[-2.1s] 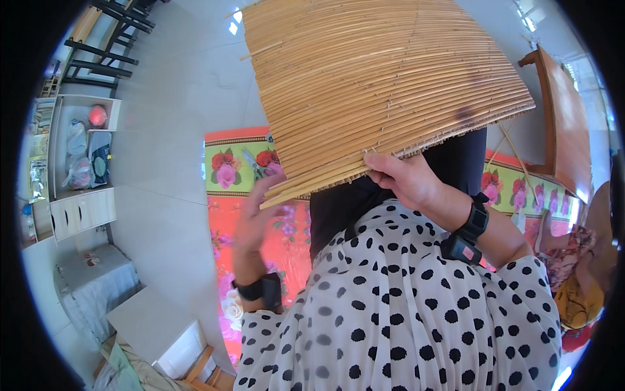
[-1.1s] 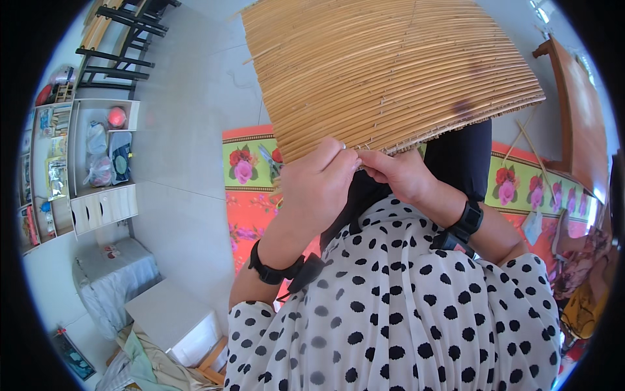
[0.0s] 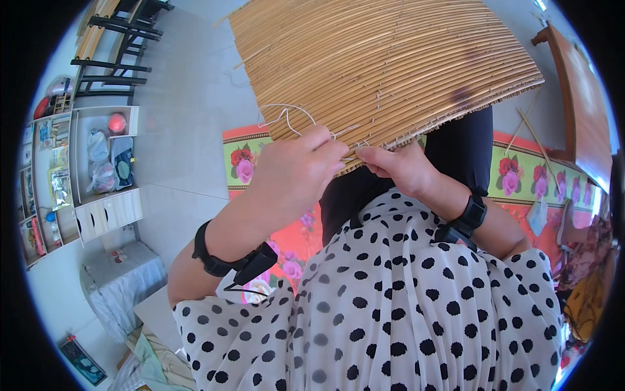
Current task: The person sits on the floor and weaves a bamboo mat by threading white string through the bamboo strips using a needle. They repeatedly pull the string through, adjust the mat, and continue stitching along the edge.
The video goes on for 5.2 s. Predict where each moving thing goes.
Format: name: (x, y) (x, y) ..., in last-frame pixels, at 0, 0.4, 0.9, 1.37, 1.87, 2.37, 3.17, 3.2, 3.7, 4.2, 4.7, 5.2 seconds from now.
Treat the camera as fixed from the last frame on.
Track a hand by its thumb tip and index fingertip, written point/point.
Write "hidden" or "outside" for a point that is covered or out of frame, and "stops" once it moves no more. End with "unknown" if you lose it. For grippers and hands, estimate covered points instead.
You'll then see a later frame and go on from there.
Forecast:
bamboo mat: (381, 66) (385, 70) (387, 65) (434, 13) (402, 54) (391, 40) (405, 45) (405, 46) (410, 48) (417, 52) (411, 58) (407, 78)
metal needle: (346, 130) (305, 88) (322, 95) (395, 72) (395, 92) (379, 51) (429, 86) (429, 86) (430, 81) (417, 90) (413, 127) (418, 127)
white string: (288, 115) (332, 133) (347, 125) (407, 82) (411, 112) (398, 120) (409, 141) (410, 141) (408, 136) (409, 100) (400, 109) (390, 90)
left hand: (337, 163)/(337, 156) (298, 120)/(299, 119) (330, 114)/(327, 110) (396, 77)/(396, 78) (403, 102)/(406, 106) (384, 73)/(384, 77) (416, 79)/(413, 80) (415, 78)/(413, 80) (414, 76)/(410, 73) (401, 99)/(399, 91) (398, 128)/(401, 118) (414, 124)/(412, 117)
right hand: (355, 151)/(356, 148) (355, 144)/(358, 144) (388, 134)/(384, 129) (469, 65)/(471, 87) (425, 76)/(439, 87) (423, 82)/(448, 96) (451, 136)/(468, 141) (451, 136)/(468, 141) (454, 126)/(467, 125) (453, 130)/(463, 127) (442, 143)/(448, 118) (430, 168)/(434, 140)

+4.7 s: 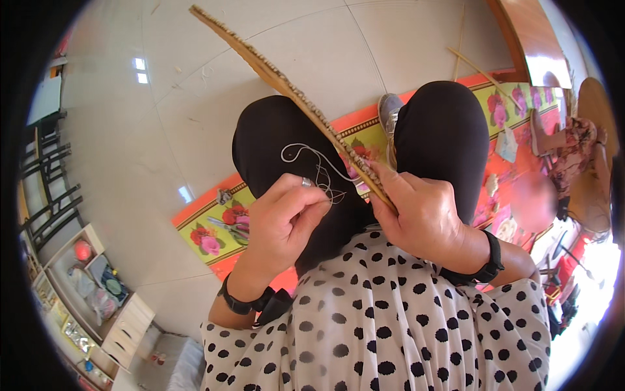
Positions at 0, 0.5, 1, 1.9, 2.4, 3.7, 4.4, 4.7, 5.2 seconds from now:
bamboo mat: (298, 98) (306, 117) (298, 90) (315, 76) (310, 76) (311, 80) stops
metal needle: (337, 196) (343, 200) (357, 165) (376, 170) (367, 176) (364, 155) (361, 153) stops
white string: (314, 161) (299, 152) (345, 185) (338, 141) (332, 144) (337, 136) (335, 136) stops
left hand: (321, 204)/(319, 198) (337, 198)/(331, 193) (343, 160)/(343, 154) (366, 177)/(362, 177) (357, 180)/(351, 180) (347, 165)/(348, 159) (344, 163)/(343, 158) (345, 164)/(344, 159) (340, 173)/(337, 171)
right hand: (378, 195)/(376, 162) (375, 219)/(368, 185) (378, 188)/(377, 161) (385, 161)/(393, 150) (383, 161)/(389, 148) (376, 161)/(382, 142) (377, 162)/(383, 143) unknown

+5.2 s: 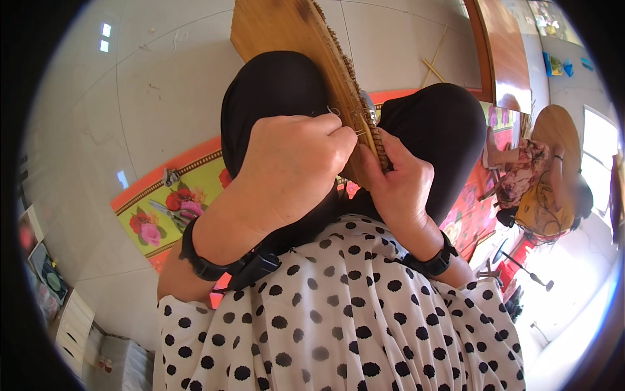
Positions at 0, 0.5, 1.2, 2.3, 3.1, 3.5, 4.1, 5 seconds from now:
bamboo mat: (314, 54) (296, 51) (299, 79) (302, 75) (306, 69) (302, 66) (297, 63) (290, 37)
metal needle: (359, 134) (337, 143) (296, 167) (295, 158) (307, 153) (306, 151) hidden hidden
white string: (334, 111) (318, 115) (286, 184) (295, 169) (305, 169) (305, 171) (312, 170) (312, 176)
left hand: (335, 150)/(334, 147) (321, 152)/(325, 147) (280, 183)/(281, 177) (278, 166)/(285, 159) (296, 158)/(301, 150) (300, 151)/(298, 145) (306, 146)/(305, 138) (334, 134)/(327, 130)
right hand: (362, 149)/(372, 129) (338, 161)/(350, 139) (321, 182)/(328, 154) (314, 175)/(322, 146) (319, 173)/(327, 145) (318, 170)/(324, 144) (318, 169)/(325, 148) (315, 166)/(320, 158)

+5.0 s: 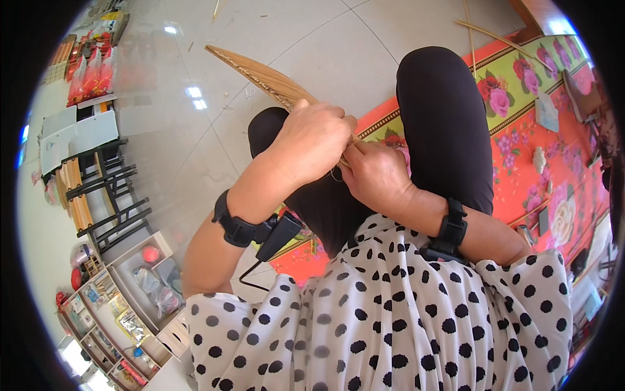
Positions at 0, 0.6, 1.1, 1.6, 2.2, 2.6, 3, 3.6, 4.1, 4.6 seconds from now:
bamboo mat: (281, 86) (296, 105) (260, 93) (313, 129) (264, 88) (267, 84) (266, 81) (338, 111) (332, 101) (295, 51)
metal needle: hidden hidden hidden hidden (395, 31) (420, 7) (434, 18) hidden hidden hidden
white string: (336, 174) (336, 133) (332, 159) (345, 134) (371, 105) (384, 93) (388, 87) (382, 77) (370, 57) hidden
left hand: (342, 137)/(338, 136) (332, 1)/(340, 18) (332, 141)/(341, 131) (344, 82)/(347, 73) (396, 24)/(401, 31) (410, 23)/(413, 24) (420, 30)/(418, 31) (357, 70)/(353, 75) (350, 43)/(347, 44) (199, 24)/(204, 18)
right hand: (347, 165)/(348, 158) (349, 165)/(348, 150) (350, 167)/(343, 145) (354, 167)/(351, 147) (364, 156)/(363, 137) (362, 145)/(376, 145) (375, 148)/(386, 142) (390, 141)/(399, 117) (380, 111)/(393, 105) unknown

